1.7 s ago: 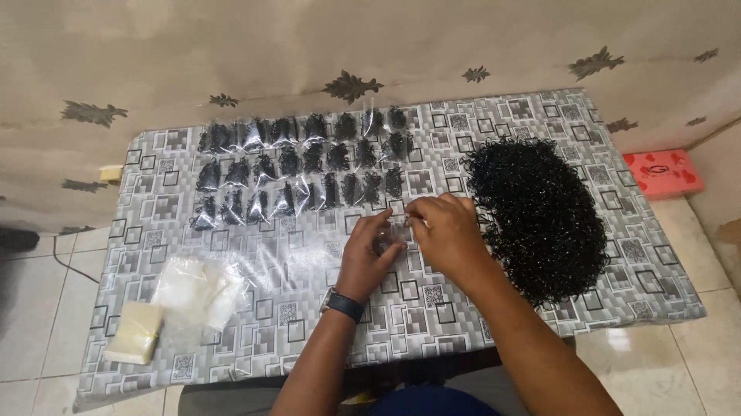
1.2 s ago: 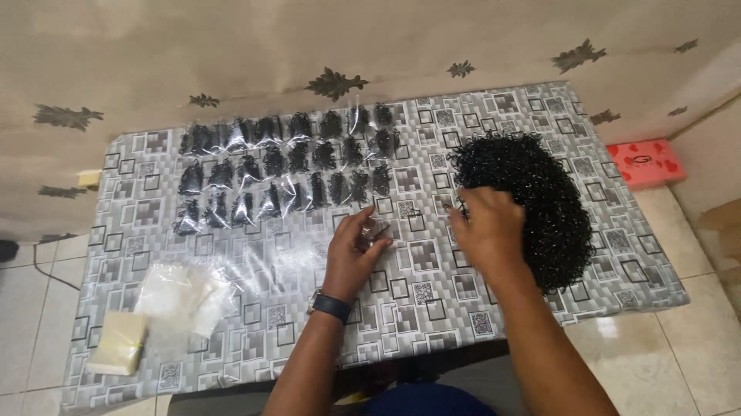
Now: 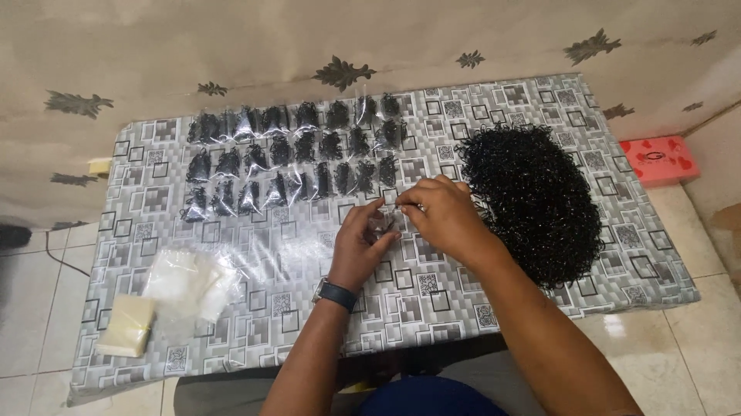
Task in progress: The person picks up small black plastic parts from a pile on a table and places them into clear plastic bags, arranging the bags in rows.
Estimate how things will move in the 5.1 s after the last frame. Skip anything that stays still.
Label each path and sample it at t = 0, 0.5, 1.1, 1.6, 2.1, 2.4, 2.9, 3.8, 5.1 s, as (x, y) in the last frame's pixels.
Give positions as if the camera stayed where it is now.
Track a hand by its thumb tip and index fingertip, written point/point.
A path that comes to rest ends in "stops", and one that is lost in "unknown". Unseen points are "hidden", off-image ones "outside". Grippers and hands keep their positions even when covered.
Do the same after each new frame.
right hand: (406, 209)/(399, 206) (468, 186)/(473, 168) (483, 186)/(485, 179) (405, 214)/(398, 211) (400, 210)/(394, 206) (396, 205)/(386, 199) (484, 190)/(500, 164) (403, 209)/(399, 205) (410, 218)/(405, 202)

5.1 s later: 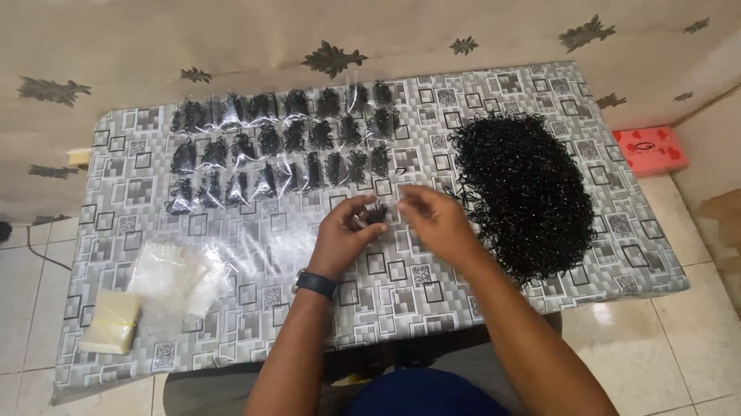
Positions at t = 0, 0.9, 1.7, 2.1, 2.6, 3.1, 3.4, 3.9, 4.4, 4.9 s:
clear plastic bag of black parts: (372, 216) (372, 220) (360, 214) (362, 216) (362, 215) (368, 219) (371, 222) (374, 219) (370, 220) (356, 214)
left hand: (391, 230)/(376, 197) (392, 236)/(386, 207) (378, 225)/(364, 195) (379, 229)/(360, 189) (377, 227)/(359, 190) (383, 232)/(367, 192) (388, 235)/(376, 193) (390, 234)/(378, 192) (391, 235)/(378, 191) (373, 217)/(363, 201)
right hand: (404, 211)/(399, 195) (400, 193)/(397, 184) (402, 203)/(397, 186) (430, 223)/(442, 192) (428, 225)/(420, 215) (471, 201)/(468, 196) (404, 202)/(403, 192) (392, 198)/(382, 193) (385, 203)/(373, 206) (418, 231)/(409, 222)

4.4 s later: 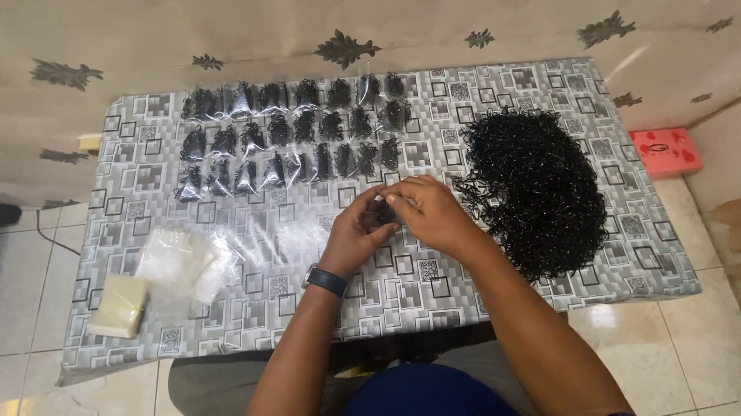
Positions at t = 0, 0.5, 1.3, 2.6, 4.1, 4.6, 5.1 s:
clear plastic bag of black parts: (379, 213) (365, 206) (367, 205) (373, 211) (367, 200) (365, 205) (341, 212)
left hand: (399, 228)/(387, 183) (381, 209)/(372, 193) (377, 212)/(366, 189) (385, 221)/(378, 201) (376, 214)/(365, 189) (373, 215)/(365, 197) (342, 220)/(340, 203)
right hand: (395, 195)/(382, 198) (426, 225)/(417, 215) (432, 225)/(426, 216) (472, 229)/(475, 212) (427, 250)/(415, 245) (425, 238)/(429, 222) (427, 242)/(426, 229)

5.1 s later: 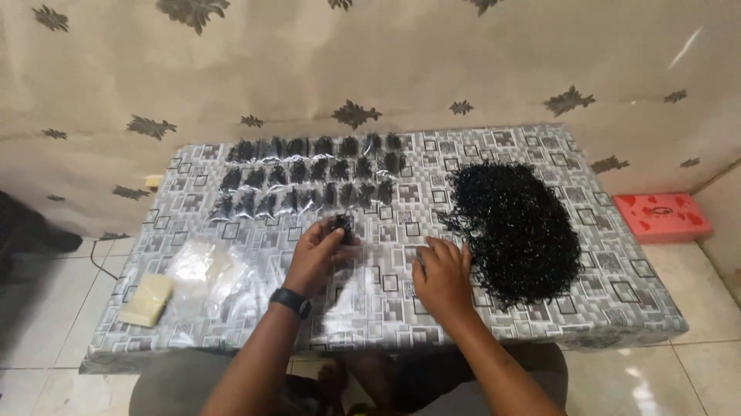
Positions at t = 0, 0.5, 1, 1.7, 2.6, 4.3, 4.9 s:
clear plastic bag of black parts: (340, 228) (278, 199) (235, 172) stops
empty clear plastic bag: hidden hidden hidden hidden (234, 271) (309, 267) (363, 243)
left hand: (341, 234)/(341, 222) (285, 206)/(284, 195) (240, 174)/(224, 154) (255, 205)/(253, 190) (235, 276)/(234, 262) (307, 273)/(307, 252) (368, 245)/(371, 226)
right hand: (416, 261)/(416, 252) (409, 297)/(405, 285) (410, 297)/(407, 284) (411, 291)/(410, 275) (414, 289)/(415, 271) unknown

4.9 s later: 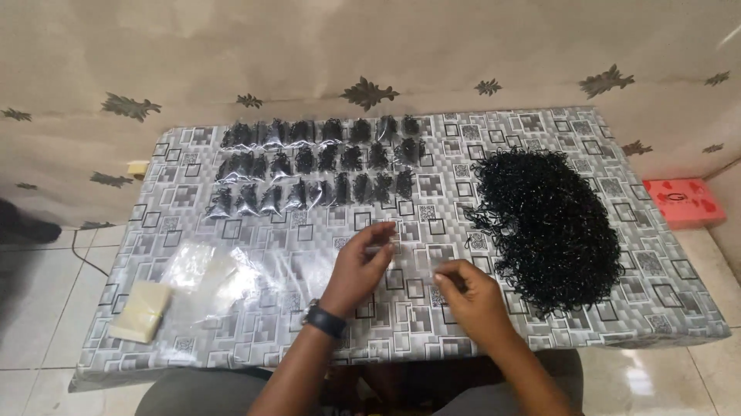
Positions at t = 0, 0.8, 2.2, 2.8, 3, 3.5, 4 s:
empty clear plastic bag: (388, 245) (395, 237) (423, 254) (394, 232) (391, 231) (388, 229) (385, 228)
left hand: (393, 248)/(396, 225) (422, 229)/(413, 196) (418, 254)/(418, 232) (393, 240)/(393, 227) (390, 238)/(393, 225) (389, 237)/(390, 222) (385, 234)/(387, 219)
right hand: (435, 283)/(431, 278) (438, 279)/(436, 276) (435, 259)/(434, 256) (409, 147)/(438, 132) (416, 150)/(437, 132) (416, 160)/(424, 135) (398, 183)/(394, 173)

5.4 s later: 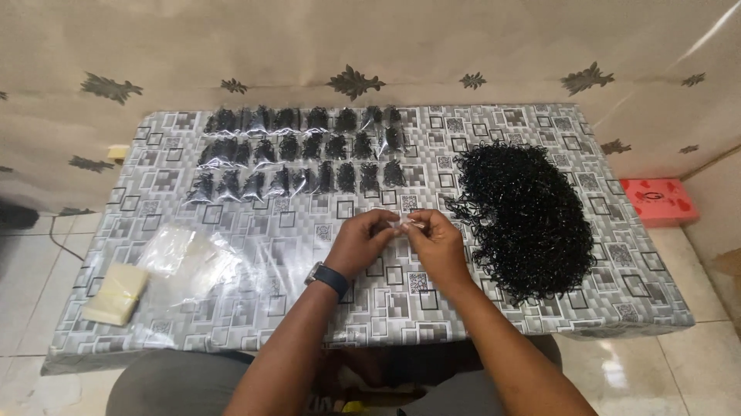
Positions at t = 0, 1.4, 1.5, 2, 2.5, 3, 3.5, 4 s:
empty clear plastic bag: (402, 225) (393, 227) (393, 224) (393, 232) (393, 231) (396, 230) (370, 219) (377, 219)
left hand: (396, 232)/(398, 217) (383, 221)/(386, 202) (377, 218)/(383, 201) (374, 229)/(383, 214) (392, 250)/(387, 199) (395, 243)/(400, 208) (388, 221)/(374, 187) (393, 225)/(379, 190)
right hand: (406, 230)/(405, 219) (414, 225)/(409, 225) (415, 226)/(410, 225) (395, 240)/(387, 234) (403, 238)/(390, 231) (405, 237)/(392, 225) (487, 199)/(498, 179) (445, 197)/(448, 189)

